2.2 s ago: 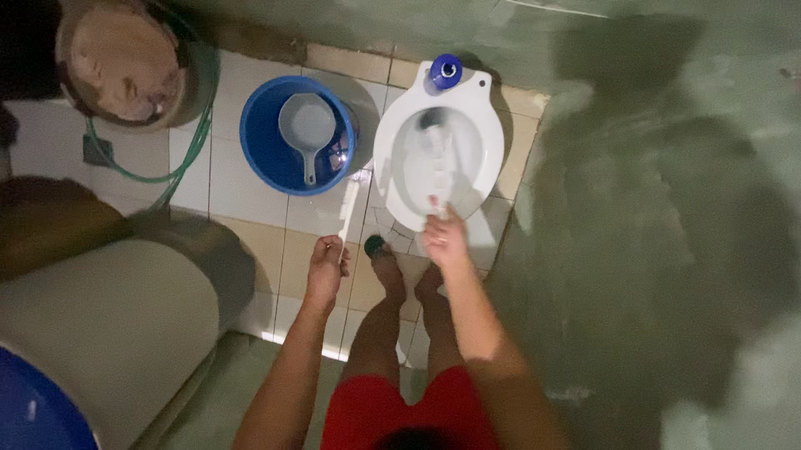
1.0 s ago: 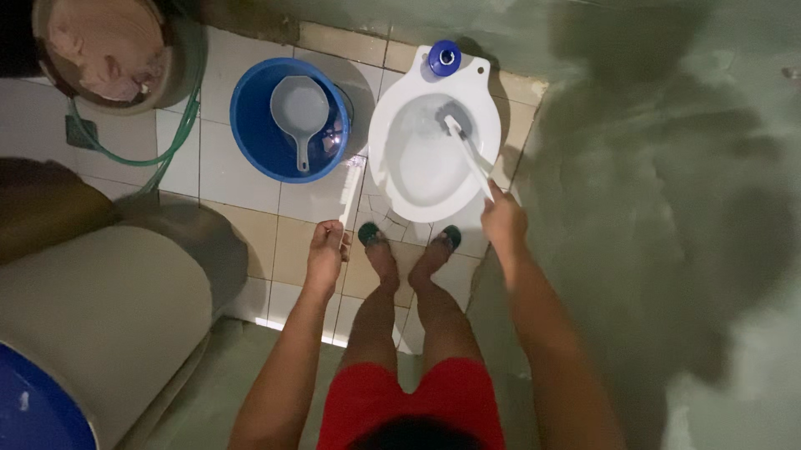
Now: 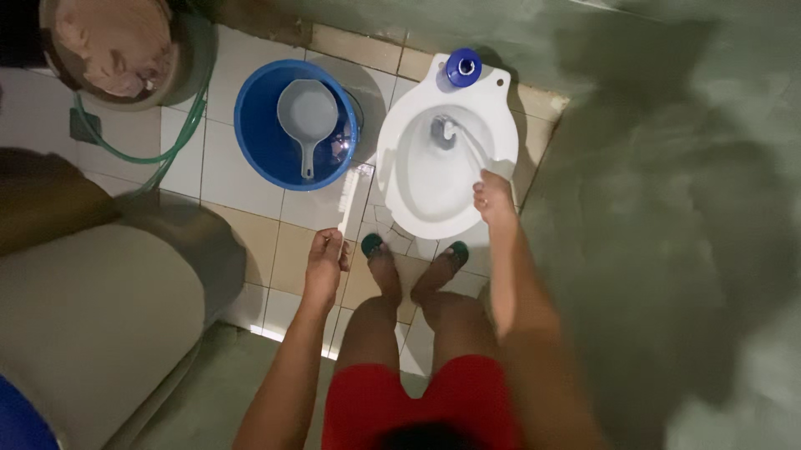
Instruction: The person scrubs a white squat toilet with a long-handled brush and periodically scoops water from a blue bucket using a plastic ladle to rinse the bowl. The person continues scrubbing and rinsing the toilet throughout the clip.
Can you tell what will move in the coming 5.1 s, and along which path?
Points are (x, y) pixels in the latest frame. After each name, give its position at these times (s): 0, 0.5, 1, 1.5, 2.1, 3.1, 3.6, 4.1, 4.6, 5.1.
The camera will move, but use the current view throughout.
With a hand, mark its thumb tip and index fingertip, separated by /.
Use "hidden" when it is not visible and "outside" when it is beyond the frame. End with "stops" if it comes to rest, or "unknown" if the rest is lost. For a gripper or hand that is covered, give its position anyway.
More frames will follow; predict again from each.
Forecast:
long-handled toilet brush with dark bristles: (468, 148) (450, 152) (464, 146) (464, 157) (462, 156) (472, 139) (470, 140) (463, 152) stops
right hand: (480, 169)/(478, 173) (460, 184)/(456, 166) (489, 153)/(485, 147) (468, 177)/(465, 173) (467, 182)/(476, 171) (499, 152)/(504, 149) (483, 155)/(483, 152) (469, 169)/(468, 172) (452, 180)/(457, 170) (466, 184)/(466, 180)

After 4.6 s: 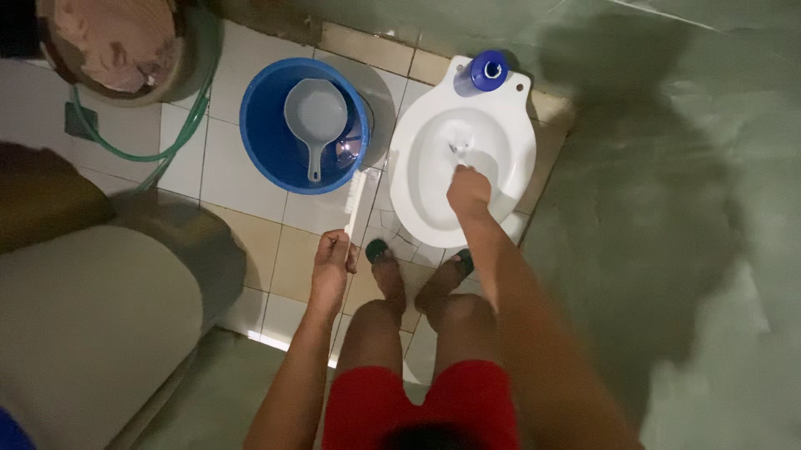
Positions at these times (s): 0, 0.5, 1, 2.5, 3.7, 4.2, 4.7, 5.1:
long-handled toilet brush with dark bristles: (462, 160) (467, 160) (469, 160) (466, 176) (465, 166) (465, 164) (459, 169) (477, 161)
small white scrub brush: (354, 209) (357, 210) (360, 208) (379, 193) (384, 136) (328, 168) (338, 192) (346, 192)
left hand: (345, 237)/(350, 239) (345, 236)/(351, 239) (349, 235)/(354, 237) (367, 217)/(370, 219) (380, 167)/(376, 162) (335, 198)/(334, 195) (345, 223)/(346, 218) (353, 223)/(355, 220)
right hand: (458, 183)/(463, 173) (473, 187)/(473, 184) (476, 192)/(477, 178) (471, 211)/(476, 199) (471, 208)/(471, 184) (472, 181)/(473, 178) (460, 210)/(466, 196) (491, 189)/(488, 178)

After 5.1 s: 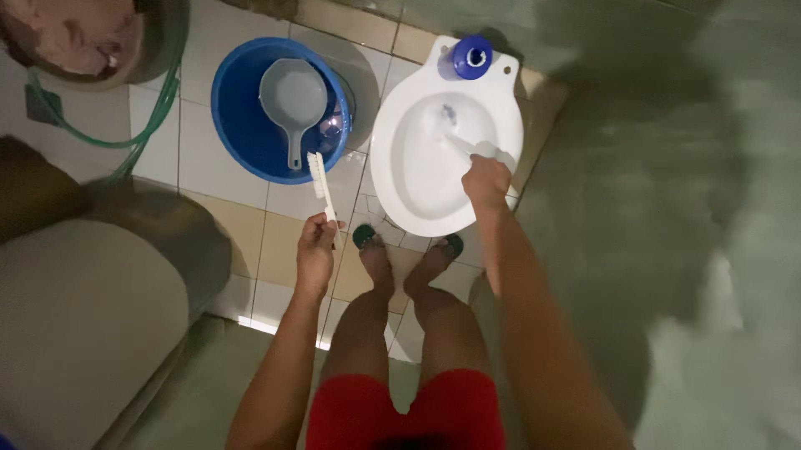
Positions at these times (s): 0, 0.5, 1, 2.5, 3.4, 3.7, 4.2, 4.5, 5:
long-handled toilet brush with dark bristles: (461, 145) (434, 167) (459, 150) (453, 190) (429, 167) (428, 156) (439, 157) (438, 155) (426, 165)
small white scrub brush: (323, 190) (355, 193) (365, 203) (450, 201) (524, 141) (523, 75) (510, 60) (508, 64) (510, 82)
left hand: (332, 222)/(335, 218) (358, 223)/(360, 221) (367, 227)/(368, 223) (440, 221)/(451, 229) (424, 194)/(421, 203) (416, 191)/(411, 201) (424, 192)/(424, 202) (424, 190)/(423, 200) (423, 205)/(418, 203)
right hand: (476, 174)/(473, 162) (437, 200)/(437, 194) (467, 182)/(470, 168) (451, 232)/(441, 235) (521, 168)/(516, 167) (536, 106)/(533, 105) (521, 89)/(521, 80) (519, 91)/(518, 82) (465, 164)/(460, 162)

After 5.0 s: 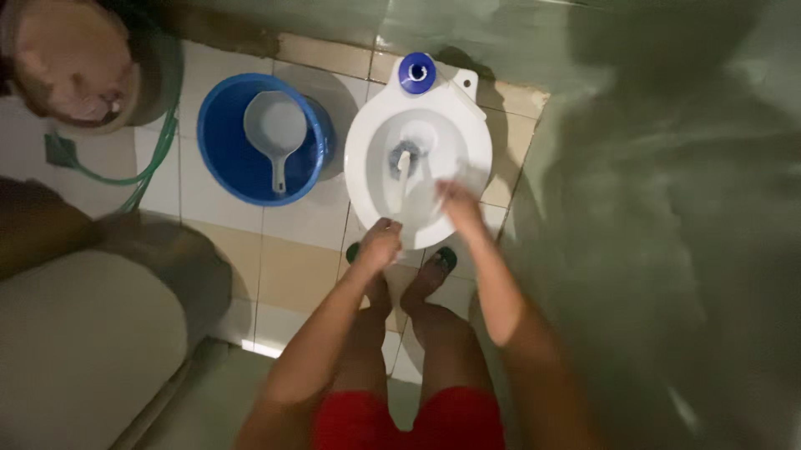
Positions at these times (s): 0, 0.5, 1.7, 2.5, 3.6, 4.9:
long-handled toilet brush with dark bristles: (402, 188) (421, 168) (429, 163) (422, 194) (420, 164) (444, 181)
pale plastic water ladle: (274, 130) (274, 130) (291, 136) (341, 217) (406, 223) (394, 167)
left hand: (399, 226)/(396, 226) (352, 215)/(351, 214) (285, 160)/(280, 173) (321, 256)/(315, 261) (368, 270)/(359, 264) (364, 224)/(357, 206)
right hand: (438, 185)/(435, 183) (429, 202)/(434, 189) (426, 192)/(436, 172) (412, 226)/(427, 215) (413, 229)/(418, 221) (445, 222)/(457, 201)

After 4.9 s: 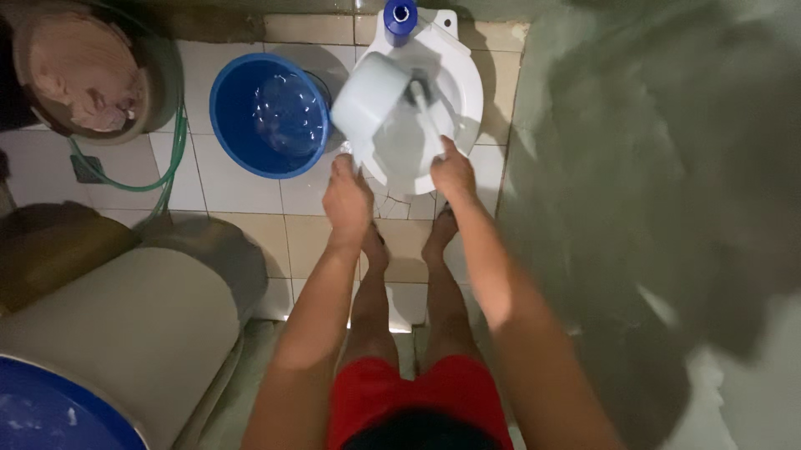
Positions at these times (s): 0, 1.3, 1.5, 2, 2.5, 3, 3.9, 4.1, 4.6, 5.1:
long-handled toilet brush with dark bristles: (428, 119) (414, 153) (414, 125) (407, 144) (403, 138) (392, 121) (396, 124) (406, 139) (401, 150) (410, 152)
small white scrub brush: (449, 39) (449, 39) (449, 39) (449, 39) (449, 39) (445, 24) (495, 39) (443, 141) (405, 170) (396, 174)
pale plastic water ladle: (368, 100) (282, 141) (285, 139) (269, 102) stops
left hand: (357, 173)/(347, 156) (283, 178)/(286, 177) (286, 177)/(285, 174) (327, 177)/(332, 169) (405, 163)/(413, 173) (382, 164)/(370, 149) (397, 161)/(398, 157) (408, 168)/(413, 173) (408, 181)/(414, 196) (401, 190)/(404, 202)
right hand: (438, 159)/(445, 136) (431, 195)/(436, 183) (423, 164)/(431, 154) (419, 193)/(423, 179) (431, 172)/(426, 165) (461, 30)/(464, 28) (483, 88)/(480, 86) (436, 171)/(432, 167) (420, 200)/(407, 202) (412, 203)/(403, 205)

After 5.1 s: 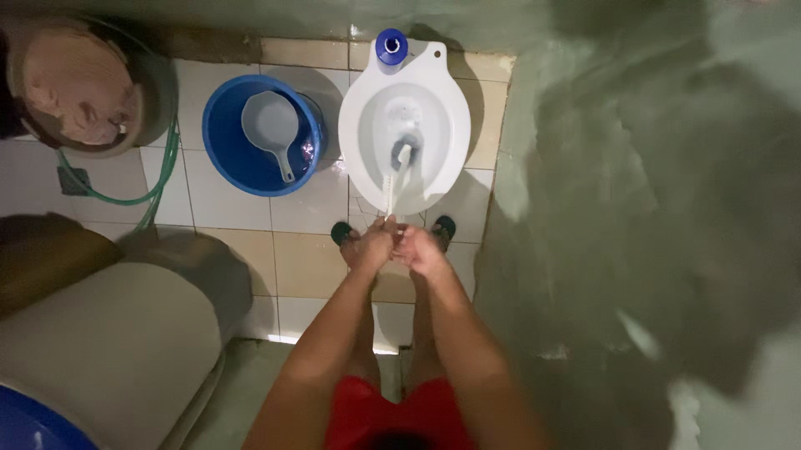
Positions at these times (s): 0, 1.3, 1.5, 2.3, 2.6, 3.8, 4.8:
long-handled toilet brush with dark bristles: (402, 179) (395, 147) (408, 181) (395, 161) (400, 146) (419, 185) (384, 183)
small white scrub brush: (388, 200) (303, 199) (301, 193) (296, 186) (304, 186) (311, 195) (325, 192)
left hand: (392, 216)/(395, 228) (310, 218)/(322, 232) (308, 213)/(320, 227) (304, 211)/(319, 219) (312, 208)/(326, 218) (315, 214)/(330, 224) (327, 211)/(341, 221)
right hand: (403, 228)/(394, 230) (401, 181)/(400, 185) (427, 233)/(432, 224) (412, 203)/(410, 196) (416, 185)/(406, 186) (441, 232)/(446, 210) (395, 226)/(402, 206)

